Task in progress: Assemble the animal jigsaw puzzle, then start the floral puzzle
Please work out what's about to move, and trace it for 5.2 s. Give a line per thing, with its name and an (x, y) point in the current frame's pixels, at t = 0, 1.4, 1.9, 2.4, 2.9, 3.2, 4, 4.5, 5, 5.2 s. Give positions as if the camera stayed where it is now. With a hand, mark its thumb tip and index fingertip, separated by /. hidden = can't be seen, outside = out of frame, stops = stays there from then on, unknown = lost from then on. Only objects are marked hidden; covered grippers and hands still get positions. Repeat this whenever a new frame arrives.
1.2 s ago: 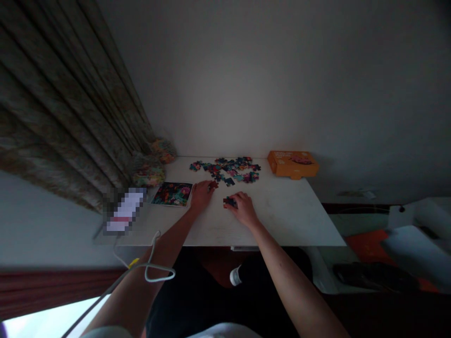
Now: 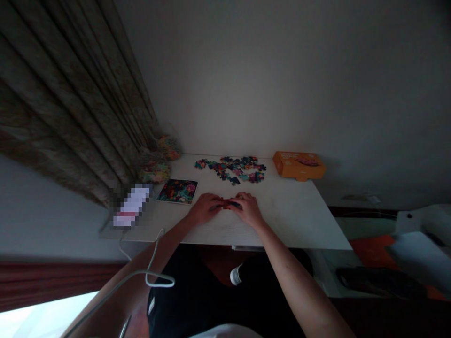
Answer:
orange and dark teal jigsaw piece: hidden hidden hidden hidden hidden (247, 169) (275, 181) (261, 183) (257, 187) (257, 188)
left hand: (221, 208)/(226, 205) (224, 215)/(230, 211) (224, 214)/(230, 211) (224, 215)/(231, 211) (223, 215)/(230, 212) (223, 216)/(231, 212) (224, 216)/(230, 214) (228, 197)/(233, 194) (209, 170)/(206, 163) (205, 173)/(205, 169)
right hand: (229, 206)/(229, 202) (246, 174)/(245, 173) (246, 169)/(247, 162) (241, 176)/(244, 173) (245, 171)/(245, 164) (245, 170)/(245, 163) (272, 178)/(276, 178) (259, 182)/(261, 179) (254, 186)/(257, 184) (253, 186)/(256, 183)

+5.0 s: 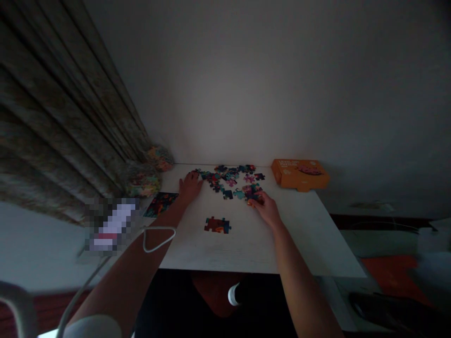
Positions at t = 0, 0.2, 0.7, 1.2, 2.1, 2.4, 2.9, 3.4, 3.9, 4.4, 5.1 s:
dark green and red jigsaw piece: hidden hidden hidden hidden (233, 204) (232, 206) (218, 204) (215, 203) (215, 204) (215, 207) (215, 213)
left hand: (202, 181)/(199, 174) (198, 185)/(199, 180) (191, 181)/(188, 177) (200, 179)/(194, 175) (233, 202)/(236, 196) (233, 203)/(236, 198) (221, 202)/(222, 201) (216, 201)/(219, 201) (210, 208)/(215, 201) (212, 211)/(212, 205) (211, 226)/(216, 215)
right hand: (250, 199)/(253, 196) (249, 199)/(253, 196) (249, 199)/(253, 196) (249, 199)/(253, 196) (250, 199)/(248, 202) (247, 201)/(247, 195) (244, 203)/(245, 196) (252, 201)/(251, 196) (241, 205)/(242, 204) (221, 227)/(227, 217) (222, 226)/(227, 217)

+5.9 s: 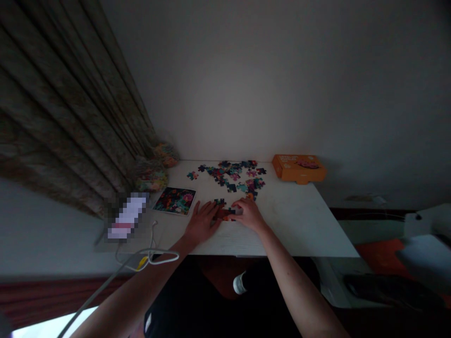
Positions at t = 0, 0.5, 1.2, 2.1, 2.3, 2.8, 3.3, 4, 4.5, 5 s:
left hand: (219, 219)/(221, 207) (220, 220)/(222, 205) (221, 222)/(227, 211) (220, 222)/(224, 212) (219, 223)/(224, 212) (218, 220)/(221, 213) (219, 219)/(221, 210) (218, 186)/(214, 177) (227, 187)/(227, 180) (230, 173)/(229, 165)
right hand: (228, 216)/(232, 208) (228, 216)/(232, 208) (227, 216)/(231, 208) (201, 174)/(205, 169) (201, 170)/(204, 166) (226, 179)/(226, 174) (248, 192)/(253, 185) (251, 189)/(255, 181) stops

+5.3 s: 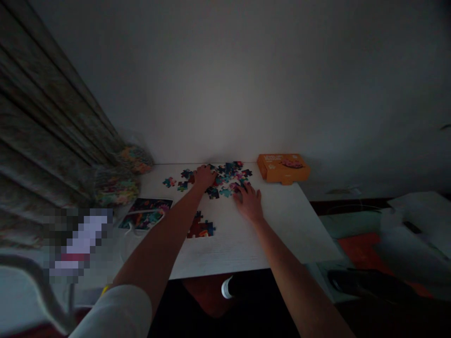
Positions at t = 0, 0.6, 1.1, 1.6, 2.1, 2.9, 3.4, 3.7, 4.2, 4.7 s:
blue and orange jigsaw piece: (208, 229) (208, 229) (208, 229) (208, 229) (208, 229) (208, 229) (208, 229) (208, 230) (211, 221) (211, 220)
bright orange jigsaw piece: hidden hidden (199, 179) (199, 179) (198, 180) (220, 195) (232, 198) (234, 197) (236, 198) (215, 232)
left hand: (216, 172)/(211, 168) (202, 175)/(201, 175) (185, 178)/(186, 178) (179, 178)/(182, 177) (195, 182)/(194, 175) (220, 199)/(224, 188) (227, 205)/(233, 193) (198, 234)/(207, 227) (198, 236)/(209, 221) (198, 236)/(207, 221)
right hand: (235, 194)/(236, 187) (233, 195)/(236, 186) (233, 194)/(237, 187) (233, 195)/(236, 187) (233, 195)/(237, 187) (237, 193)/(237, 186) (236, 197)/(234, 196) (237, 196)/(235, 195) (236, 197)/(237, 199) (216, 227)/(217, 227)

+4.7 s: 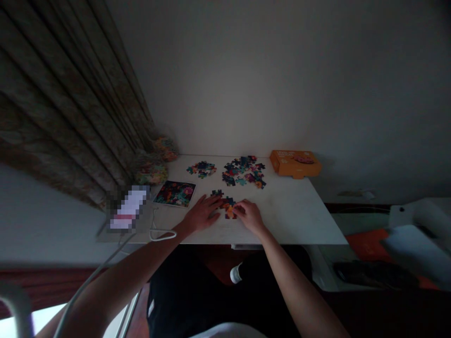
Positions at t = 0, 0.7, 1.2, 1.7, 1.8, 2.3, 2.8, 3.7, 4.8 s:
red-brown jigsaw piece: hidden hidden hidden (222, 203) (222, 204) (223, 210) (222, 212) (219, 212) (219, 212)
blue and orange jigsaw piece: (229, 202) (229, 202) (229, 202) (229, 203) (229, 202) (232, 211) stops
orange and dark teal jigsaw piece: (259, 184) (259, 184) (259, 184) (259, 184) (258, 183) (255, 188) (236, 192) stops
dark green and red jigsaw piece: (217, 193) (217, 193) (217, 193) (216, 193) (217, 193) (222, 199) stops
bright orange jigsaw piece: (231, 212) (229, 213) (228, 213) (230, 213) (230, 212) (231, 224) stops
left hand: (217, 214)/(224, 203) (217, 213)/(225, 203) (216, 213)/(225, 203) (215, 213)/(224, 204) (216, 213)/(225, 204) (217, 216)/(228, 212) (218, 218)/(227, 211) (218, 200)/(222, 195) (219, 176)/(220, 171)
right hand: (232, 208)/(232, 209) (229, 215)/(223, 211) (228, 215)/(223, 212) (257, 187)/(260, 179) (257, 187)/(260, 179) (251, 191)/(252, 186) (234, 197)/(234, 190) (250, 187)/(251, 178) (253, 183)/(256, 178)

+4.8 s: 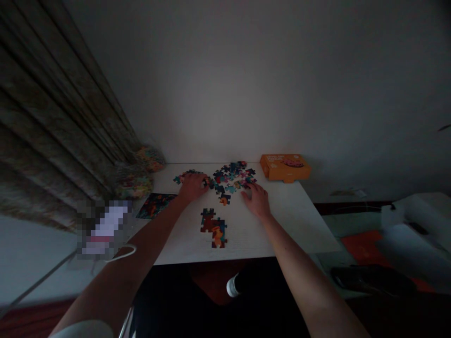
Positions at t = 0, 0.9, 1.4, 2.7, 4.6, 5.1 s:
left hand: (207, 186)/(208, 179) (207, 180)/(202, 173) (196, 180)/(189, 173) (202, 183)/(202, 176) outside unknown
right hand: (244, 191)/(247, 185) (246, 192)/(248, 189) (247, 190)/(248, 189) (246, 190)/(248, 189) (254, 190)/(254, 187) (252, 191)/(252, 188)

